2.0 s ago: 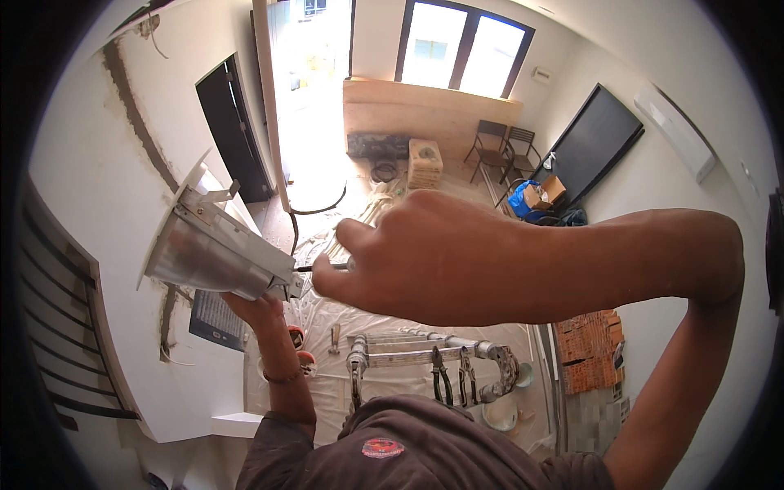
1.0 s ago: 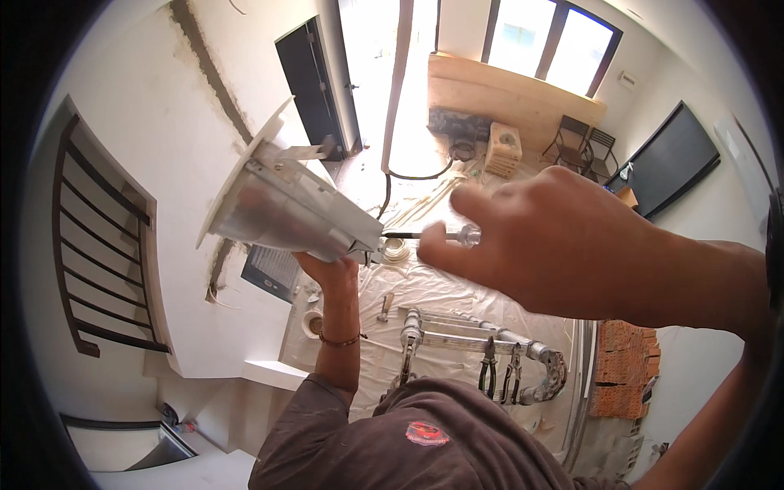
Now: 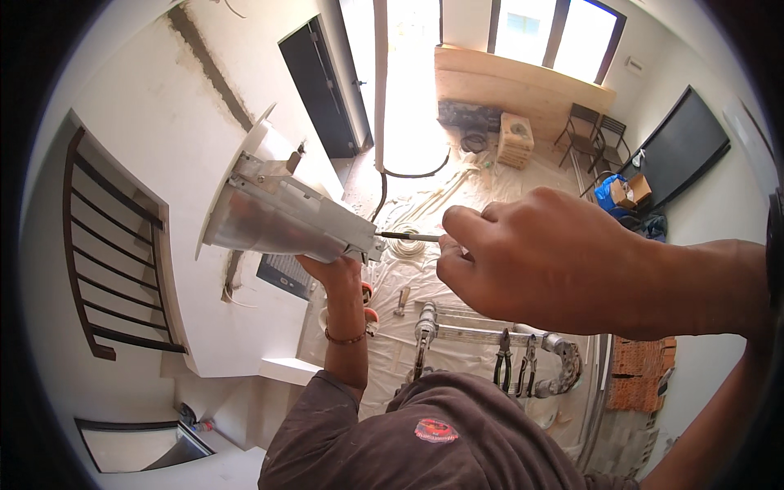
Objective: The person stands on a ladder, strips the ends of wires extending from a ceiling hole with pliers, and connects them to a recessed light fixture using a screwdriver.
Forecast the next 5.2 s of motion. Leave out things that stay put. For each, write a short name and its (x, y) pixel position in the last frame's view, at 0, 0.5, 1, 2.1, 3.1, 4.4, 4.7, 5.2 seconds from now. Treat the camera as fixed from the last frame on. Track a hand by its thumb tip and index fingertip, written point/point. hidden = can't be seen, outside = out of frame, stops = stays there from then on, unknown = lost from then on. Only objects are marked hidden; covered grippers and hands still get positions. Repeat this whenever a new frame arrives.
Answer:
silver recessed light fixture: (282, 211) (302, 185) (249, 225) (245, 223) (275, 223) (287, 219) (278, 221) (233, 264)
clear-handled screwdriver: (436, 239) (457, 215) (471, 199) (405, 197) (419, 264) (378, 334) (417, 330) (436, 298)
white electrical cable with two wires: (381, 96) (381, 96) (331, 92) (310, 85) (246, 162) (210, 165) (229, 152) (310, 137)
left hand: (308, 226)/(295, 212) (318, 204)/(315, 190) (281, 243)/(282, 234) (276, 247)/(286, 233) (298, 256)/(332, 228) (328, 252)/(349, 229) (317, 252)/(340, 225) (287, 281)/(287, 238)
right hand: (486, 262)/(485, 251) (572, 224)/(567, 186) (418, 213)/(407, 195) (399, 184)/(372, 225) (394, 329)/(371, 300) (355, 319)/(354, 297) (359, 311)/(365, 292) (368, 303)/(375, 284)

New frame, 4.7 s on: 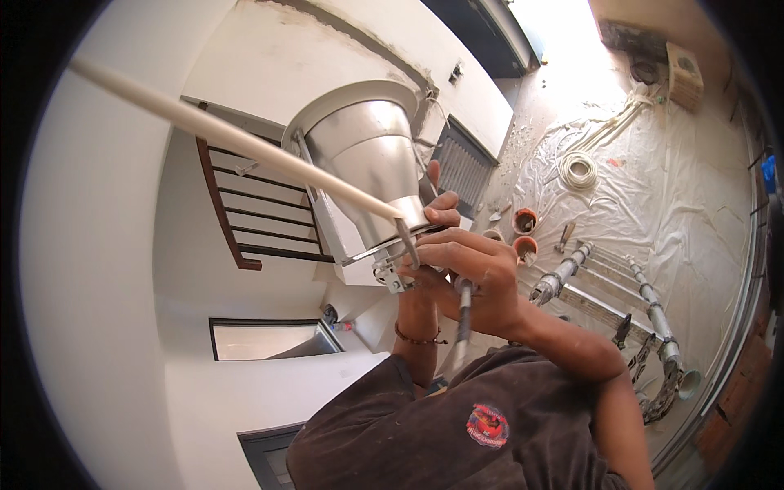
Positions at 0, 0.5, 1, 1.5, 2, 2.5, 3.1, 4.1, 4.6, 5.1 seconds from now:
silver recessed light fixture: (364, 168) (326, 207) (322, 209) (350, 157) (361, 145) (354, 134) (329, 153) (350, 143) (354, 139) (363, 126)
clear-handled screwdriver: (464, 309) (496, 279) (505, 207) (505, 143) (515, 75) (539, 106) (666, 343) (463, 370) (446, 379) (429, 392)
white electrical cable with two wires: (251, 147) (292, 115) (310, 74) outside outside (308, 34) stops
left hand: (408, 196)/(435, 167) (373, 224)/(385, 179) (371, 220)/(377, 190) (389, 169)/(398, 152) (407, 167)/(412, 142) (396, 160)/(414, 135) (379, 183)/(409, 162) (400, 175)/(423, 146) (403, 167)/(421, 146) (405, 159)/(421, 147)
right hand: (411, 272)/(411, 257) (418, 266)/(425, 249) (436, 227)/(443, 228) (455, 169)/(469, 180) (453, 136)/(461, 132) (497, 119)/(495, 109) (671, 381)/(685, 363) (522, 446)/(496, 467) (495, 455)/(474, 477) (475, 451)/(425, 457)

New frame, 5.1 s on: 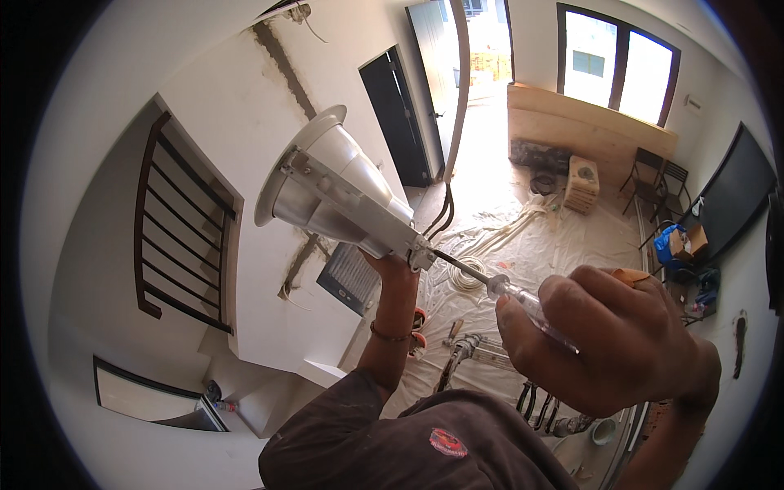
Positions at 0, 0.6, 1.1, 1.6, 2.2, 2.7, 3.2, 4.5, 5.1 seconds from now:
left hand: (362, 227)/(376, 220) (366, 225)/(368, 211) (369, 225)/(368, 210) (366, 226)/(367, 213) (361, 227)/(366, 210) (356, 223)/(356, 206) (359, 219)/(357, 203) (369, 220)/(348, 203) (366, 222)/(348, 206)
right hand: (527, 337)/(517, 322) (519, 324)/(507, 310) (506, 324)/(474, 302) (510, 311)/(469, 291) (522, 317)/(486, 293) (554, 299)/(524, 280) (536, 319)/(517, 302) (519, 310)/(498, 294) (518, 308)/(500, 293)

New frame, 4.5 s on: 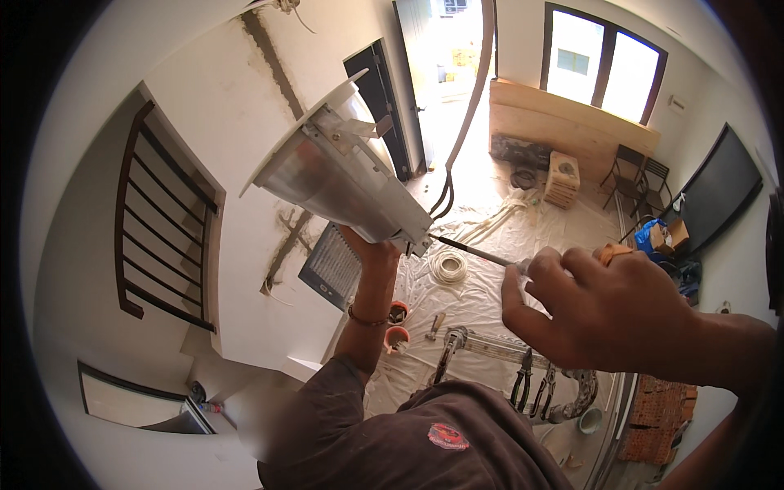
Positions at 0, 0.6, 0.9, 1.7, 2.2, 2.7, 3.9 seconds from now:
silver recessed light fixture: (339, 175) (339, 174) (335, 176) (328, 176) (324, 179) (319, 195) (376, 240)
clear-handled screwdriver: (512, 266) (515, 265) (510, 262) (507, 260) (503, 262) (631, 380) hidden
left hand: (370, 202)/(347, 185) (367, 205)/(346, 189) (359, 204)/(345, 187) (365, 208)/(344, 189) (363, 208)/(338, 192) (354, 223)/(367, 205) (428, 232)/(427, 214)
right hand: (540, 285)/(520, 269) (539, 283)/(523, 267) (541, 284)/(531, 270) (540, 288)/(525, 271) (541, 287)/(525, 275) (632, 393)/(641, 369) (508, 453)/(506, 448)

